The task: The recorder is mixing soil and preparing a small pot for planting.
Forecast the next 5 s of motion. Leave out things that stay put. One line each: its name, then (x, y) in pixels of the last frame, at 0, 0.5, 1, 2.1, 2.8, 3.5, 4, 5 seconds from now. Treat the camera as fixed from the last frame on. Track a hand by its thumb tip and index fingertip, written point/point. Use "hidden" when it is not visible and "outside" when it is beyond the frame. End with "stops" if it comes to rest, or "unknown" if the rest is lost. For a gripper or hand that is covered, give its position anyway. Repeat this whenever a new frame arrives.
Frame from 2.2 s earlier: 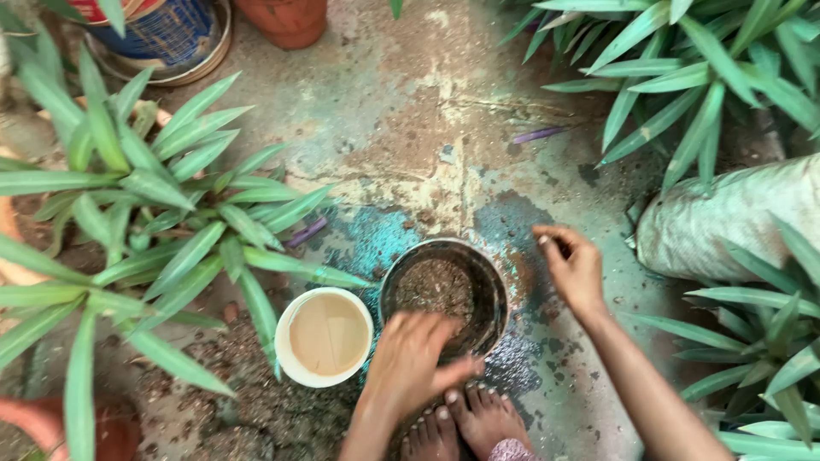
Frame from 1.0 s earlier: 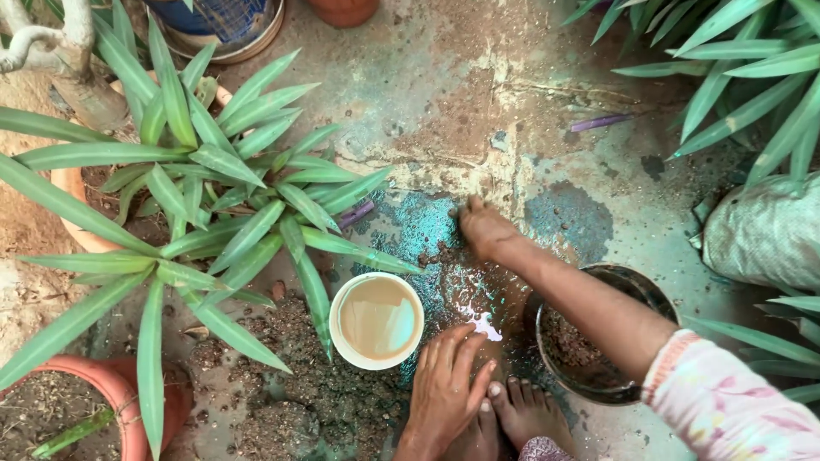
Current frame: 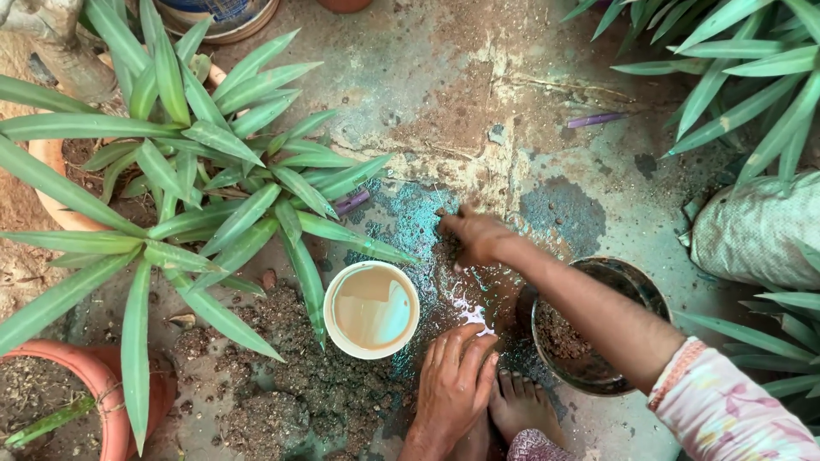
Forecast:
small black pot: (601, 325) (601, 325) (601, 325) (509, 302) (509, 299) (520, 303) (512, 303) (502, 310)
small clump of wet soil: (447, 230) (430, 250) (582, 301) hidden hidden hidden hidden hidden
left hand: (492, 358)/(490, 337) (492, 358)/(491, 341) (507, 333)/(504, 315) (448, 274)/(457, 236) (455, 258)/(474, 225) (469, 255)/(480, 230) (464, 252)/(474, 229) (461, 257)/(470, 234)
right hand: (460, 270)/(438, 229) (457, 270)/(440, 273) (578, 325)/(561, 300) (513, 345)/(474, 287) (504, 328)/(460, 280) (508, 328)/(475, 304) (493, 327)/(485, 321) (488, 331)/(474, 323)

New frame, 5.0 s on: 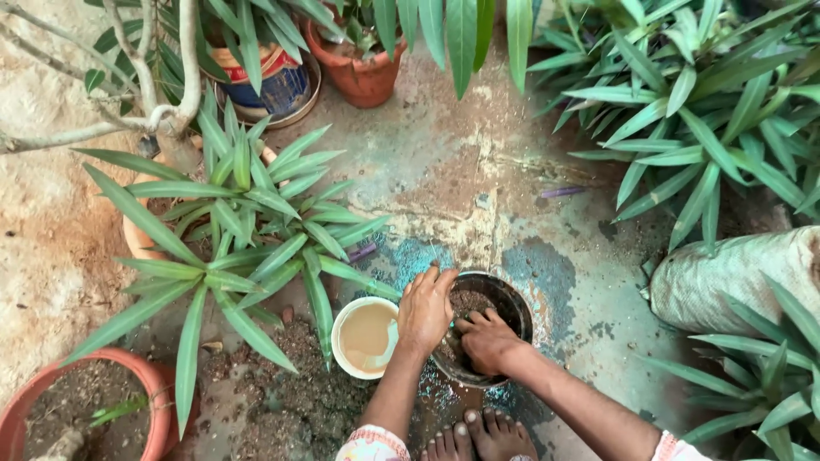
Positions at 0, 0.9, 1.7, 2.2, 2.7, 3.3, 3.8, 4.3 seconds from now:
right hand: (472, 358)/(461, 353) (477, 363)/(448, 360) (461, 360)/(463, 344) (473, 359)/(459, 325) (466, 362)/(459, 346) (456, 349)/(450, 320) (466, 356)/(448, 327) (451, 342)/(461, 300)

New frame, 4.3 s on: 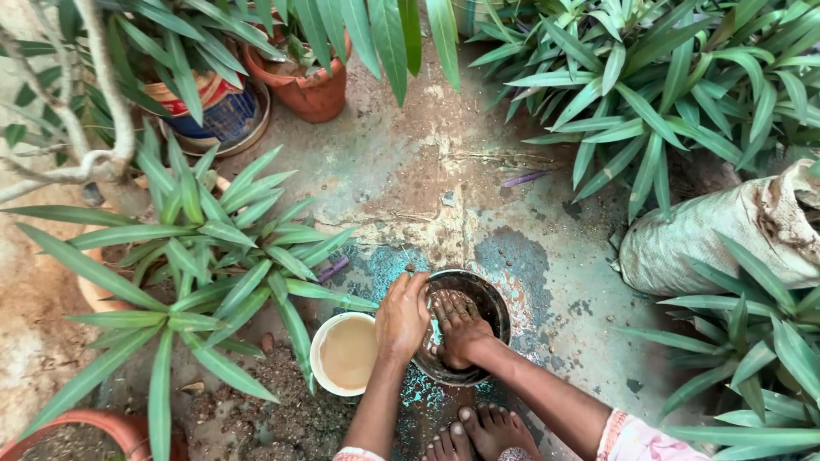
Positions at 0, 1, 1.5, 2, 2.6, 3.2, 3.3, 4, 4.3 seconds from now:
left hand: (419, 294)/(424, 274) (431, 358)/(402, 338) (416, 291)/(421, 267) (416, 291)/(421, 269) (417, 291)/(424, 269) (421, 288)/(427, 266) (420, 288)/(427, 267) (425, 289)/(431, 267) (419, 298)/(425, 272)
right hand: (432, 348)/(437, 304) (448, 357)/(419, 323) (445, 342)/(436, 301) (448, 355)/(437, 312) (451, 346)/(445, 298) (458, 343)/(452, 326) (461, 347)/(445, 318) (455, 351)/(441, 315) (453, 348)/(440, 311)

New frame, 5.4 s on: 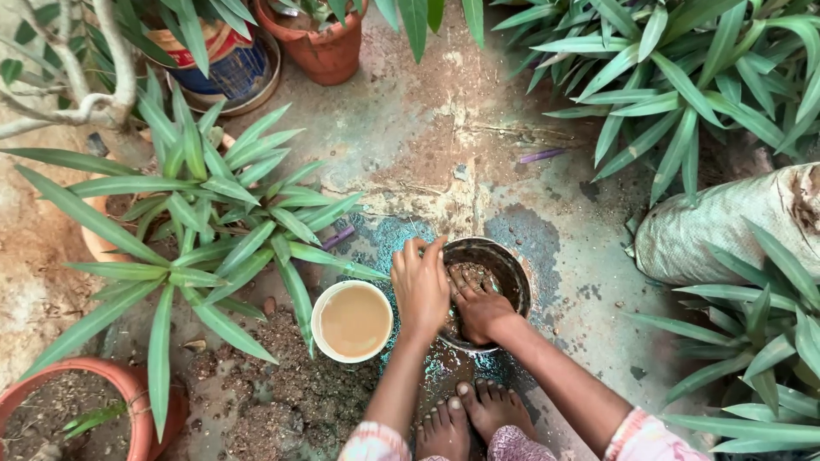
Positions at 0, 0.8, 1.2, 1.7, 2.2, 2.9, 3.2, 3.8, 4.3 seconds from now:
left hand: (437, 256)/(436, 235) (440, 260)/(445, 242) (437, 249)/(433, 246) (441, 251)/(437, 248) (440, 254)/(439, 254) (443, 256)/(442, 256) (442, 260)/(438, 261) (443, 264)/(441, 266) (447, 259)/(444, 258)
right hand: (476, 322)/(452, 281) (469, 328)/(458, 294) (468, 331)/(448, 297) (486, 313)/(467, 269) (479, 328)/(470, 292) (465, 333)/(458, 275) (482, 334)/(468, 291) (467, 335)/(458, 296) (480, 334)/(485, 288)

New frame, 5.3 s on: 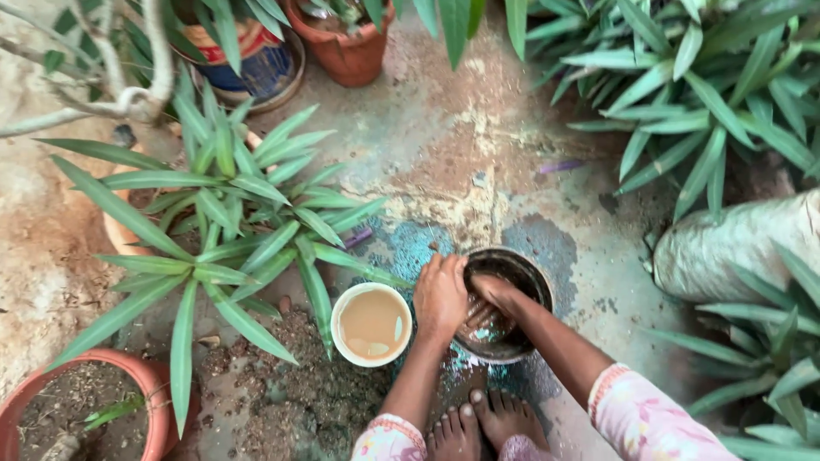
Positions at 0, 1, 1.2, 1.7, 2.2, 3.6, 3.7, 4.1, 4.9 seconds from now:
handful of damp soil: hidden (284, 398) (284, 398) (284, 398) (299, 405) (493, 263) (519, 259) (518, 247) (515, 243)
left hand: (462, 261)/(458, 262) (356, 407)/(351, 394) (317, 436)/(279, 424) outside/(341, 422) (383, 438)/(348, 422) (455, 303)/(478, 285) (460, 301)/(482, 286) (460, 303)/(477, 291) (487, 302)/(481, 285)
right hand: (465, 282)/(458, 300) (482, 324)/(478, 308) (482, 328)/(476, 315) (394, 421)/(356, 371) (401, 419)/(368, 377) (501, 275)/(484, 287) (509, 264)/(496, 294) (497, 270)/(482, 272) (496, 293)/(485, 276)

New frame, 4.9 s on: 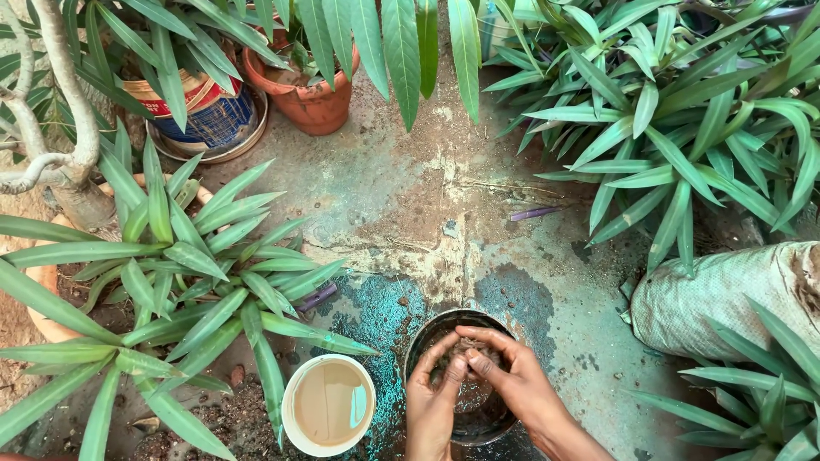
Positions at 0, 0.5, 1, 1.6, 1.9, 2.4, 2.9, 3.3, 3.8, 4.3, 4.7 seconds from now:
handful of damp soil: (469, 357) (470, 356) (473, 365) (490, 351) (497, 350) (492, 345) (487, 349) (479, 343) (466, 344) stops
left hand: (462, 358)/(456, 338) (444, 350)/(458, 341) (453, 353)/(465, 351) (456, 369)/(471, 357) (471, 377)/(480, 358) (491, 376)/(476, 333) (467, 366)/(479, 338) (458, 358)/(469, 331) (476, 360)/(460, 323) (476, 357)/(459, 328) (460, 349)/(462, 327)
right hand: (469, 353)/(458, 332) (475, 349)/(464, 334) (482, 345)/(467, 333) (495, 337)/(482, 325) (504, 337)/(489, 323) (494, 356)/(487, 335) (481, 354)/(469, 339) (488, 342)/(470, 329) (484, 338)/(469, 332) (476, 341)/(466, 326) (478, 338)/(464, 323)

